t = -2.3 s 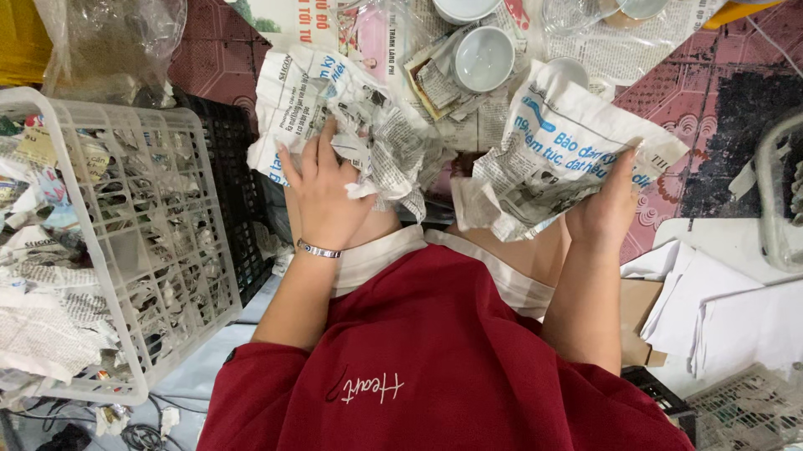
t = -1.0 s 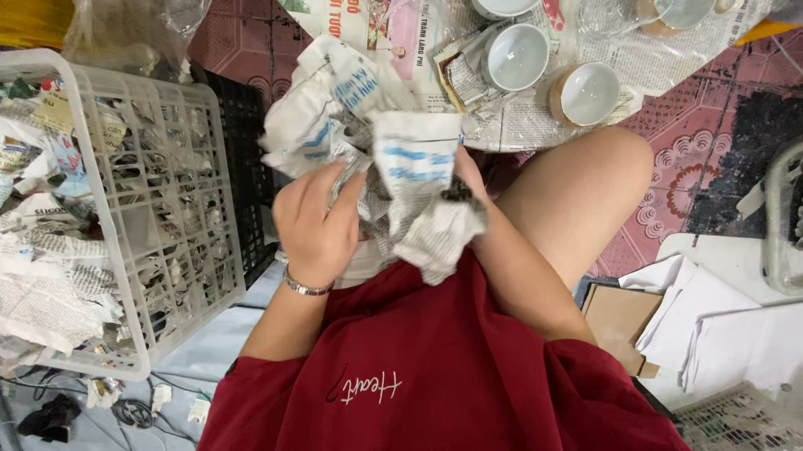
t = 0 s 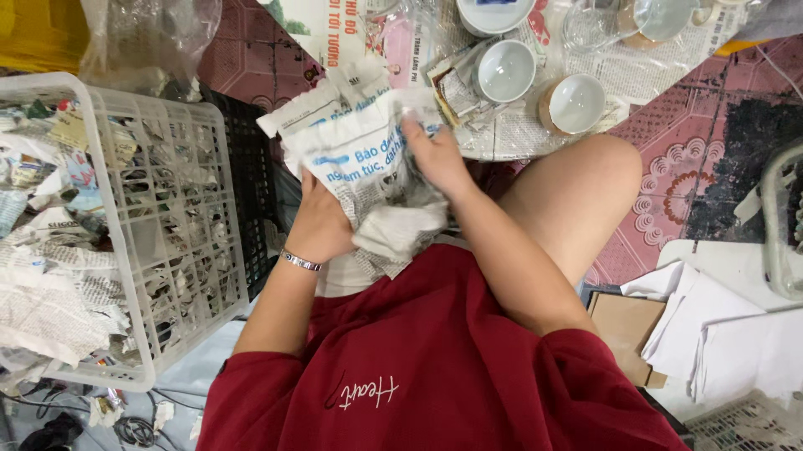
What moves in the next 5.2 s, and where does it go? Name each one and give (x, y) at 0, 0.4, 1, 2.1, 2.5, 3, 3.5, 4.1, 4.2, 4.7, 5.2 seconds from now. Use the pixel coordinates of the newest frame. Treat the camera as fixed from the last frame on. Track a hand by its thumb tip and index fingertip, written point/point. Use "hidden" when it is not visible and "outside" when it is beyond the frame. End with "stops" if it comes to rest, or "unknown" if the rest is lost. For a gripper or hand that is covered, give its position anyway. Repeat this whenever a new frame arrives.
newspaper sheet with blue headline: (370, 175) (367, 180) (363, 176) (368, 179) (366, 173) (372, 184) (379, 188) (385, 191) (385, 192) (392, 237) (387, 238)
newspaper sheet with blue headline: (329, 103) (320, 95) (356, 100) (335, 78) (329, 76) (318, 89) hidden hidden hidden hidden hidden
left hand: (380, 227)/(374, 165) (302, 190)/(285, 148) (391, 204)/(347, 148) (399, 182)/(400, 135) (389, 172)/(377, 135) (333, 167)/(272, 115) (353, 177)/(323, 124) (362, 191)/(352, 150) (360, 190)/(360, 165) (353, 211)/(357, 213) (356, 203)/(347, 156)
right hand: (413, 125)/(405, 119) (386, 144)/(382, 132) (412, 203)/(414, 155) (427, 194)/(427, 149) (419, 176)/(422, 137) (431, 193)/(422, 176) (430, 200)/(421, 180) (430, 184)/(425, 163) (432, 184)/(426, 162) (444, 198)/(446, 204) (443, 205)/(445, 207)

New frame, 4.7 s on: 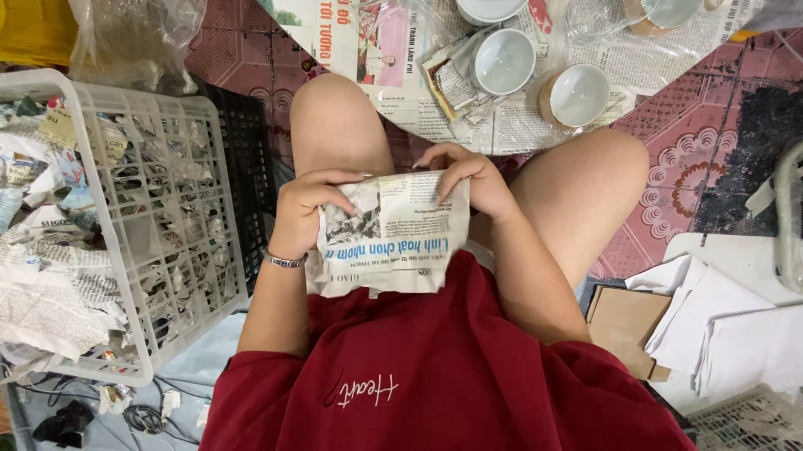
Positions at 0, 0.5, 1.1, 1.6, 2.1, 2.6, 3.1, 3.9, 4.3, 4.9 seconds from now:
newspaper sheet with blue headline: (389, 232) (384, 233) (425, 218) (445, 189) (463, 172) (423, 205) (360, 189) (427, 231) (442, 199) (465, 222)
left hand: (348, 207)/(353, 209) (349, 198)/(339, 151) (394, 194)/(382, 195) (423, 195)/(385, 131) (418, 194)/(423, 166) (379, 218)/(393, 209) (334, 218)/(328, 185) (430, 237)/(432, 185) (432, 185)/(436, 170) (446, 213)/(452, 193)
right hand: (442, 192)/(444, 197) (440, 199)/(442, 201) (509, 191)/(508, 150) (487, 180)/(480, 170) (508, 189)/(507, 168) (461, 205)/(451, 184) (408, 186)/(409, 192) (455, 218)/(461, 178) (461, 204)/(458, 182) (494, 226)/(484, 202)

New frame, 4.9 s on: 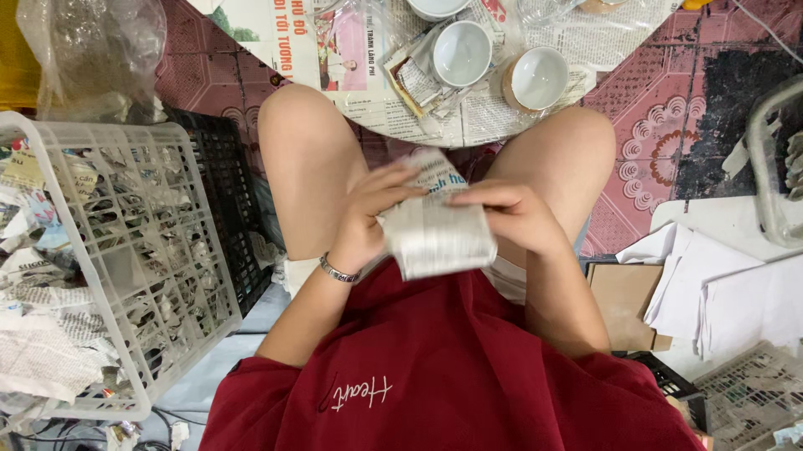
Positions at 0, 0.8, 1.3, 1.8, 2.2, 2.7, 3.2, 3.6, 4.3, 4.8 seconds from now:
newspaper sheet with blue headline: (437, 219) (447, 190) (446, 229) (447, 228) (437, 217) (434, 202) (418, 183) (431, 198) (426, 79) (432, 87)
teacup with pale blue-white interior: (462, 54) (462, 54) (462, 54) (462, 54) (462, 54) (462, 54) (462, 54) (462, 54) (485, 67) (466, 68)
left hand: (417, 213)/(420, 192) (415, 243)/(408, 170) (422, 206)/(433, 191) (421, 195)/(421, 193) (417, 197)/(419, 196) (422, 202)/(426, 186) (401, 178)/(400, 168) (417, 192)/(413, 181) (403, 81)/(411, 83) (420, 75)/(415, 76)
right hand: (467, 220)/(454, 197) (469, 173)/(478, 197) (453, 216)/(462, 213) (463, 204)/(469, 205) (431, 184)/(452, 160) (434, 174)/(463, 142) (433, 190)/(429, 186) (453, 198)/(454, 191) (475, 106)/(477, 93) (455, 105)/(457, 91)

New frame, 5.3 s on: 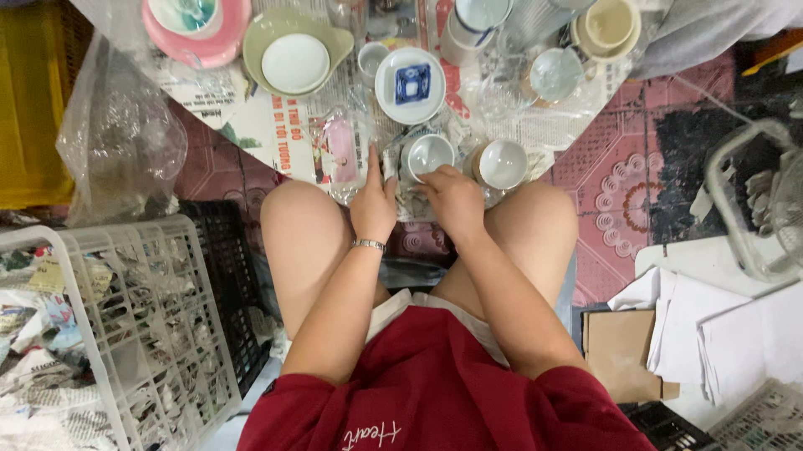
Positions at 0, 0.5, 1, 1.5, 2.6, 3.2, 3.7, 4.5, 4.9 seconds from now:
crumpled newspaper wrapper with green and red print: hidden hidden hidden hidden outside (513, 58) (439, 253) (430, 243) (432, 238)
left hand: (394, 180)/(368, 144) (398, 189)/(385, 159) (402, 195)/(383, 161) (369, 86)/(372, 66) (367, 65)/(374, 52) (387, 184)/(398, 173) (414, 259)/(414, 238) (403, 253)/(382, 213) (402, 247)/(392, 228)
right hand: (421, 187)/(421, 178) (424, 188)/(419, 178) (424, 200)/(429, 165) outside outside (572, 91)/(577, 83) (466, 249)/(466, 238) (467, 241)/(456, 239) (465, 241)/(446, 233)

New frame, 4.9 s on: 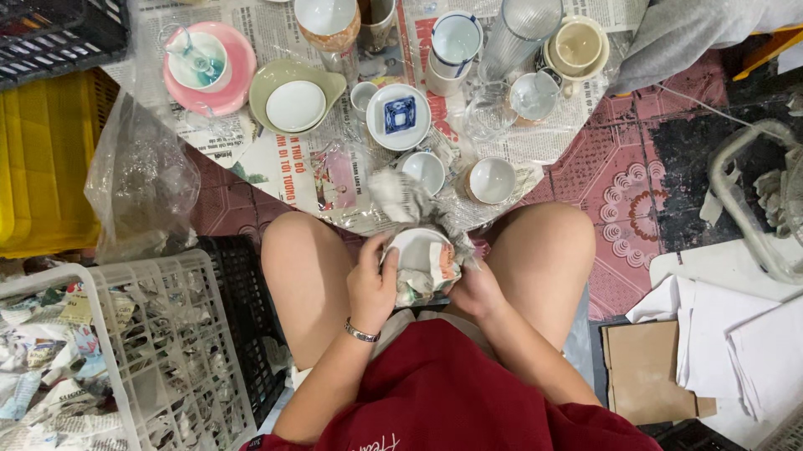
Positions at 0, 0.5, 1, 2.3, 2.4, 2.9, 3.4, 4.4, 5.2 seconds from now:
crumpled newspaper wrapper with green and red print: (424, 244) (425, 258) (414, 250) (427, 239) (432, 222) (412, 241) (413, 237) (404, 252) (400, 216)
small white saucer: (417, 253) (416, 254) (350, 211) (289, 94) stops
left hand: (394, 251)/(384, 234) (402, 247)/(393, 242) (314, 199)/(314, 195) (304, 130)/(269, 114) (328, 157)/(302, 136) (384, 251)/(383, 231) (377, 253)/(376, 225) (373, 262)/(375, 233) (359, 221)/(347, 195)
right hand: (458, 248)/(440, 241) (460, 248)/(440, 243) (450, 245)/(438, 241) (466, 238)/(452, 231) (475, 239)/(461, 227) (488, 229)/(451, 232) (457, 229)/(450, 228) (450, 264)/(444, 239) (470, 231)/(453, 205)

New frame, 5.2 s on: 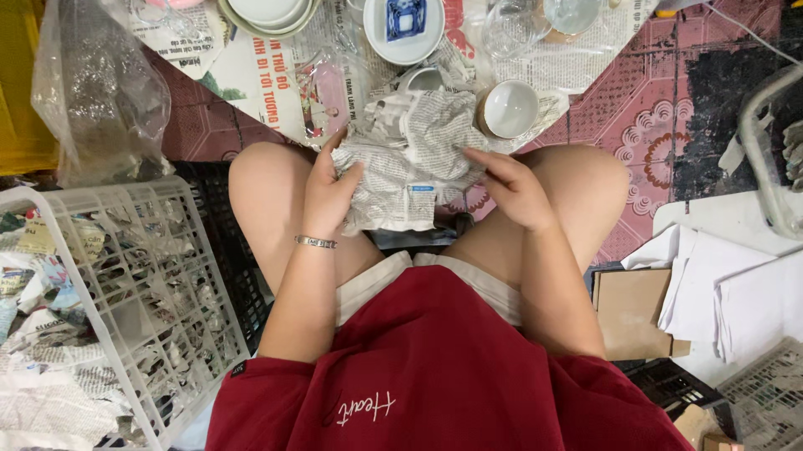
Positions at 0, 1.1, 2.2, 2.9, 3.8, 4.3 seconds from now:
crumpled newspaper wrapper with green and red print: (408, 160) (423, 193) (426, 204) (416, 179) (408, 175) (401, 209)
left hand: (361, 164)/(347, 133) (390, 209)/(396, 181) (367, 196)/(372, 179) (365, 186)/(360, 139) (364, 177)/(344, 135) (382, 196)/(387, 168)
right hand: (484, 181)/(468, 150) (460, 207)/(443, 182) (492, 170)/(492, 170) (496, 170)/(492, 173) (492, 189)/(472, 184) (471, 198)/(466, 148)

